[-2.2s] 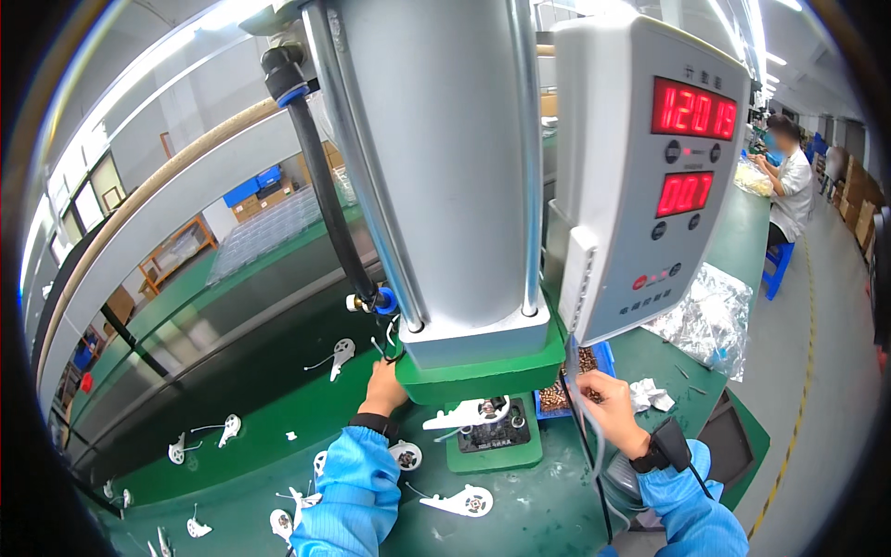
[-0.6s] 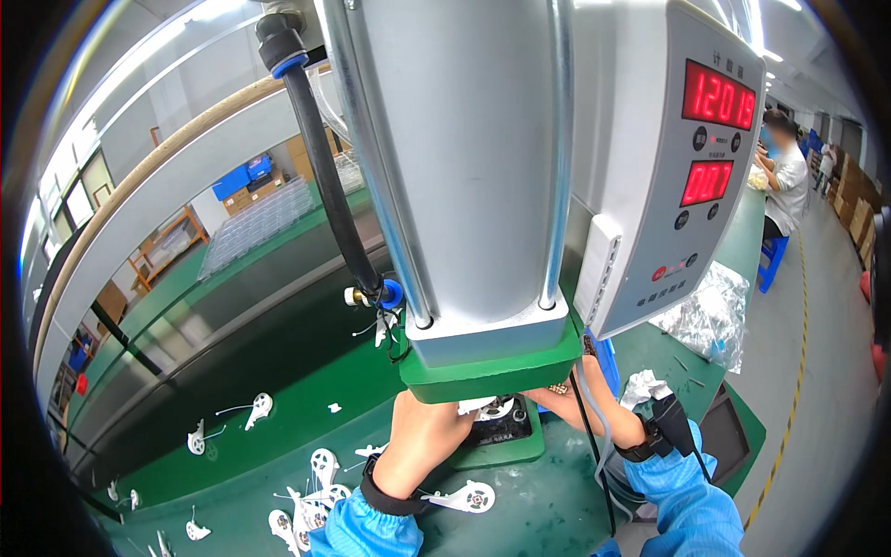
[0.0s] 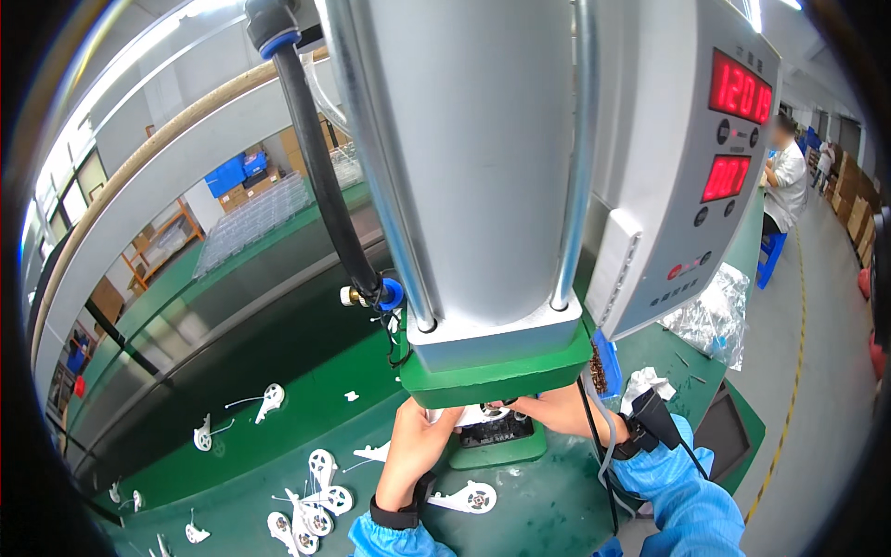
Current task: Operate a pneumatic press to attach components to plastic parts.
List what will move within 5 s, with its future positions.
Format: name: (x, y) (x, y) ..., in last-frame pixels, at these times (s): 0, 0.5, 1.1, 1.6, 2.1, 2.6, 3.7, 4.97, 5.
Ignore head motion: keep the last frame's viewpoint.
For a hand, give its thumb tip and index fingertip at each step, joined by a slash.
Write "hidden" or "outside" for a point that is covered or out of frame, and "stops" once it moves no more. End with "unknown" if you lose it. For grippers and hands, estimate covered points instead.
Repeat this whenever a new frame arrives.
white plastic lever part with wire: (480, 414) (479, 413) (470, 412) (472, 412) (383, 350) (386, 352) hidden hidden hidden
white plastic lever part with wire: (433, 414) (426, 406) (412, 406) (432, 408) (382, 344) (494, 404) hidden (469, 406) (469, 406)
white plastic lever part with wire: (271, 400) (271, 400) (271, 400) (271, 400) (271, 400) (271, 400) (271, 400) (361, 355) (359, 357)
white plastic lever part with wire: (203, 436) (203, 436) (203, 436) (203, 436) (203, 436) (203, 436) (203, 436) (323, 360) (320, 359)
left hand: (466, 402)/(461, 391) (460, 407)/(453, 387) (443, 412)/(436, 396) (458, 406)/(447, 401) (384, 344)/(376, 347) (491, 391)/(484, 384) (477, 423)/(481, 411) (358, 356)/(356, 347) (350, 364)/(348, 357)
right hand: (499, 401)/(491, 378) (514, 410)/(505, 385) (585, 395)/(578, 388) (594, 403)/(586, 398) (594, 405)/(583, 397) (588, 402)/(585, 395) (577, 391)/(576, 380) (597, 376)/(596, 366) (601, 373)/(600, 364)

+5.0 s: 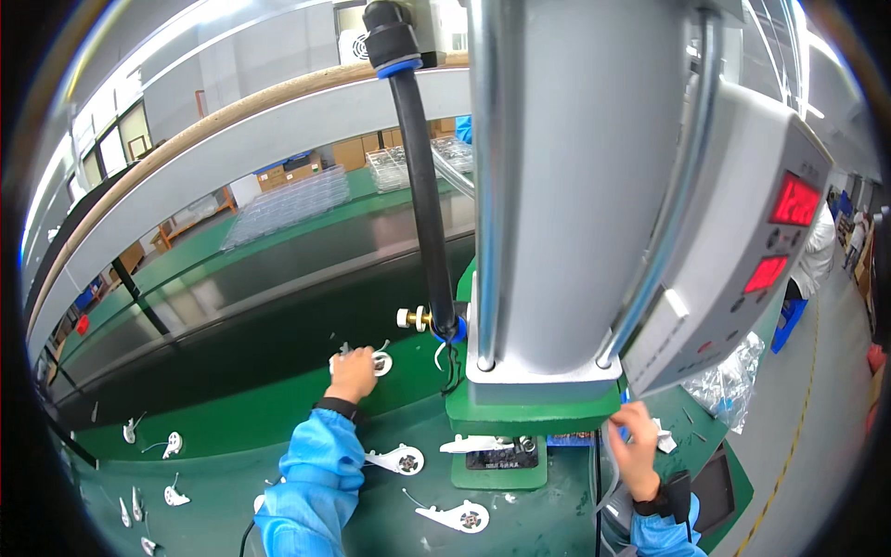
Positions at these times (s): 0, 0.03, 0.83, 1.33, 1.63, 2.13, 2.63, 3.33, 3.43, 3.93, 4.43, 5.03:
white plastic lever part with wire: (476, 444) (476, 444) (476, 444) (476, 444) (496, 440) (490, 442) (490, 442) (413, 349) stops
white plastic lever part with wire: (377, 363) (374, 365) (401, 474) (436, 416) (453, 429) (445, 431) (445, 434) (485, 436) (490, 437) (506, 437) (492, 435) (492, 435)
white plastic lever part with wire: (338, 362) (335, 360) (418, 519) (434, 526) stops
white plastic lever part with wire: (173, 444) (173, 444) (173, 444) (173, 444) (173, 444) (173, 444) (173, 444) (173, 444) (173, 444) (173, 444) (272, 417) (313, 384)
left hand: (373, 363)/(372, 353) (363, 369)/(362, 361) (397, 468)/(388, 463) (433, 412)/(441, 408) (479, 432)/(462, 415) (467, 438)/(449, 425) (465, 439)/(448, 429) (421, 388)/(427, 392) (471, 418)/(479, 415) (491, 419)/(492, 413) (293, 419)/(273, 396) (314, 382)/(308, 396)
right hand: (606, 427)/(607, 418) (611, 425)/(612, 416) (551, 445)/(546, 430) (516, 433)/(512, 422) (538, 440)/(536, 423) (589, 435)/(582, 420) (574, 453)/(575, 437) (561, 451)/(562, 443) (569, 448)/(570, 442) (586, 445)/(587, 438) (600, 433)/(603, 430) (610, 465)/(605, 452)

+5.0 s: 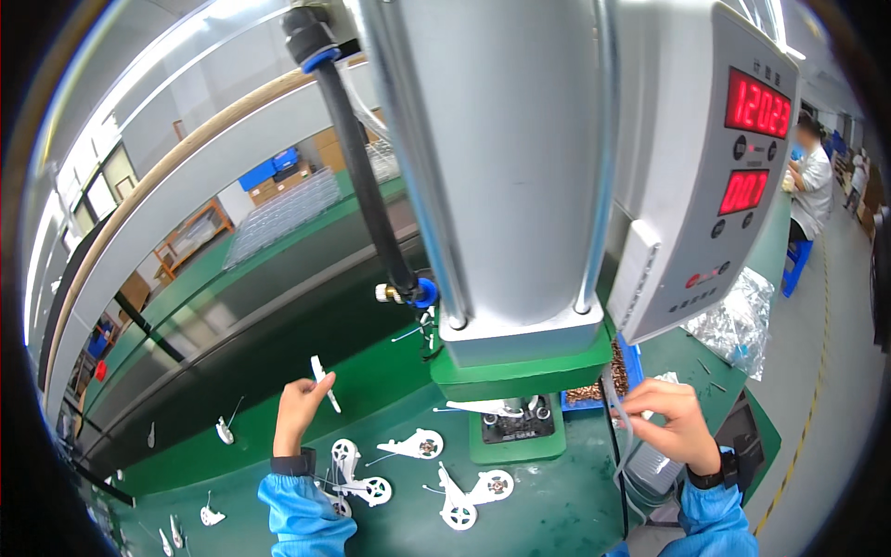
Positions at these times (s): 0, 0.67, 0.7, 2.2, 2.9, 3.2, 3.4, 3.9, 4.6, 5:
white plastic lever part with wire: (490, 407) (490, 407) (490, 407) (501, 410) (387, 358) (342, 360) stops
white plastic lever part with wire: (323, 382) (427, 377) (427, 375) (454, 401) (419, 341) (366, 365) (481, 409) (521, 404) stops
left hand: (326, 380)/(322, 396) (439, 389)/(444, 380) (440, 388)/(444, 380) (482, 406)/(480, 387) (401, 369)/(405, 371) (357, 362)/(378, 369) (486, 388)/(494, 402) (507, 389)/(499, 387) (490, 391)/(496, 387) (497, 395)/(492, 391)
right hand: (625, 425)/(618, 412) (528, 407)/(523, 392) (529, 407)/(523, 391) (595, 405)/(584, 391) (601, 415)/(590, 401) (599, 412)/(592, 403) (613, 398)/(611, 389) (625, 388)/(626, 380) (635, 365)/(636, 360) (634, 371)/(635, 366)

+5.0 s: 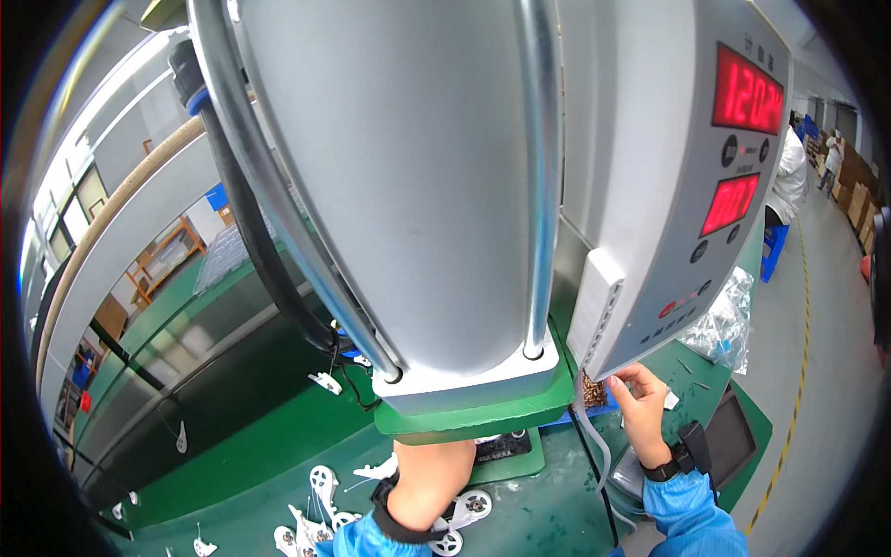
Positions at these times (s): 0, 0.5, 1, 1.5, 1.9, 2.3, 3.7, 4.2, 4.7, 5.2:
white plastic lever part with wire: (483, 434) (478, 435) (474, 436) (474, 436) (474, 436) (458, 440) (461, 439) (450, 438) (360, 375) (360, 375)
white plastic lever part with wire: (326, 382) (343, 373) (359, 352) (377, 372) (397, 393) (418, 414) (413, 418) (405, 420) (444, 427) (480, 431)
left hand: (463, 417)/(458, 413) (338, 362)/(342, 341) (357, 355)/(356, 339) (451, 391)/(454, 377) (456, 399)/(445, 379) (449, 428)/(442, 431) (438, 431)/(439, 434) (429, 429)/(439, 436) (435, 415)/(439, 411) (469, 436)/(463, 407)
right hand: (607, 379)/(608, 373) (619, 378)/(620, 370) (624, 374)/(624, 370) (624, 423)/(621, 413) (533, 438)/(525, 426) (493, 423)/(487, 411) (566, 424)/(554, 407) (567, 424)/(561, 409) (548, 427)/(547, 411) (549, 429)/(545, 416)

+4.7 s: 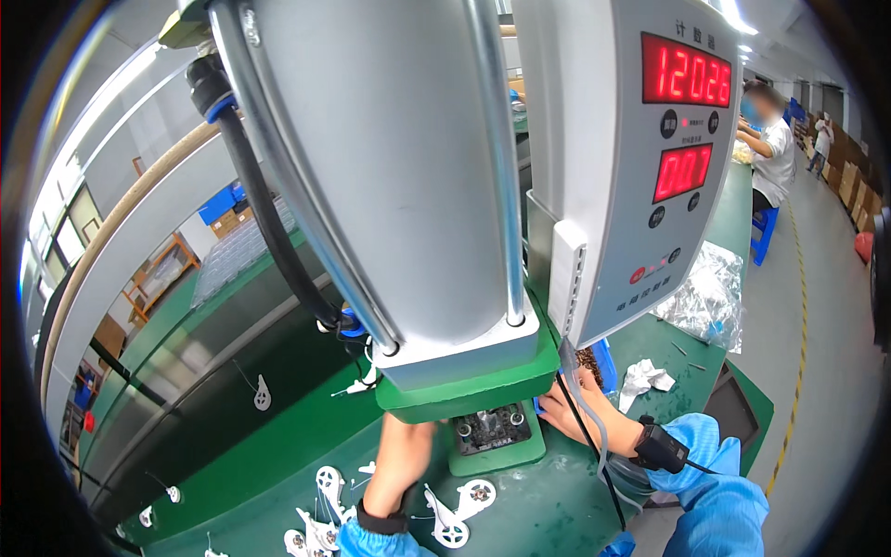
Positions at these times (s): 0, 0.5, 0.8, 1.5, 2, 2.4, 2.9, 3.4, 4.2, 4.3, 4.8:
white plastic lever part with wire: (444, 419) (479, 422) (476, 421) (467, 417) (467, 417) (467, 417) (467, 417) (473, 415) (479, 411) (473, 415) (472, 422)
white plastic lever part with wire: (262, 394) (262, 394) (262, 394) (262, 394) (280, 383) (285, 379) (407, 435) (408, 442) (401, 437) (405, 438) (417, 436)
left hand: (435, 410)/(438, 406) (469, 428)/(462, 401) (459, 424)/(462, 418) (379, 345)/(383, 326) (309, 386)/(308, 376) (304, 376)/(290, 374) (453, 411)/(441, 394) (451, 420)/(443, 416) (438, 421)/(437, 416) (438, 423)/(436, 418) (439, 430)/(438, 418)
right hand: (547, 418)/(546, 402) (548, 420)/(543, 407) (544, 420)/(541, 409) (577, 394)/(573, 387) (567, 401)/(562, 394) (572, 388)/(572, 379) (588, 411)/(583, 399) (498, 412)/(496, 406) (620, 356)/(614, 343) (598, 378)/(584, 366) (578, 409)/(564, 399)

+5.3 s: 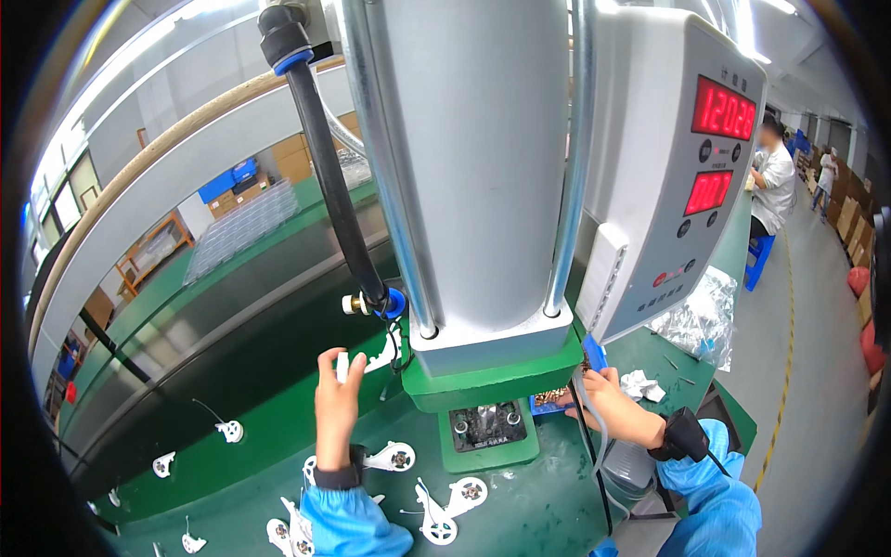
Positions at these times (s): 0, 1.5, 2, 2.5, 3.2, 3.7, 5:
white plastic lever part with wire: (343, 368) (460, 414) (477, 417) (486, 414) (484, 416) (480, 418) hidden
white plastic lever part with wire: (231, 430) (231, 430) (231, 430) (231, 430) (231, 430) (231, 430) (380, 359)
left hand: (362, 359)/(346, 356) (458, 430)/(435, 407) (456, 415)/(455, 408) (460, 418)/(457, 412) (455, 420)/(456, 415) (458, 421)/(464, 410) (377, 378)/(370, 362)
right hand: (574, 412)/(567, 406) (585, 399)/(583, 389) (615, 432)/(612, 423) (512, 408)/(507, 397) (603, 373)/(598, 359) (591, 405)/(585, 398) (596, 412)/(596, 403)

